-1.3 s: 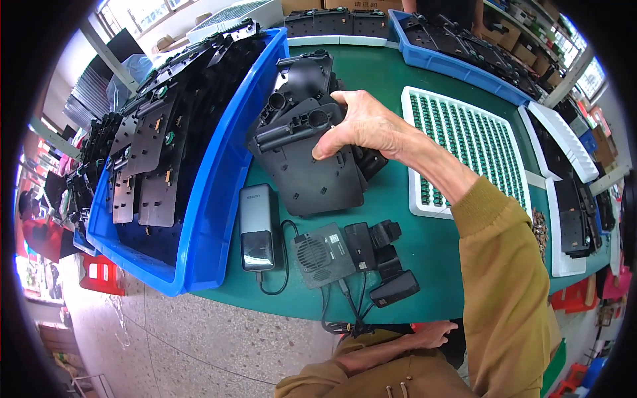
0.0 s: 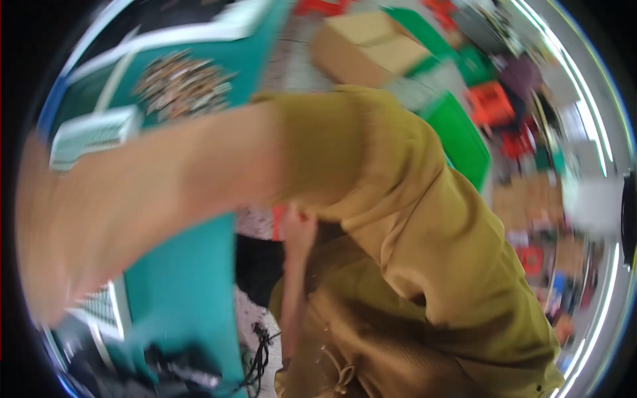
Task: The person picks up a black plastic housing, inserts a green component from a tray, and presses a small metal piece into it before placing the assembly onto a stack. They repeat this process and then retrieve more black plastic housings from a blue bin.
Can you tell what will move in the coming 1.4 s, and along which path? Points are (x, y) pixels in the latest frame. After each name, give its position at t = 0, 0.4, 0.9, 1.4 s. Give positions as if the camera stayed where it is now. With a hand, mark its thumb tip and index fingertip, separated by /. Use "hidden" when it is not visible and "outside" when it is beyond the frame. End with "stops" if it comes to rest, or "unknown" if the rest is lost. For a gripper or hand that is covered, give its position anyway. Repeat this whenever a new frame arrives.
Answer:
left hand: (314, 212)/(310, 197) (341, 201)/(345, 182) (365, 195)/(373, 179) (364, 195)/(371, 180)
right hand: (114, 186)/(108, 131) (446, 242)/(454, 241) (412, 263)/(435, 258) (398, 261)/(425, 247)

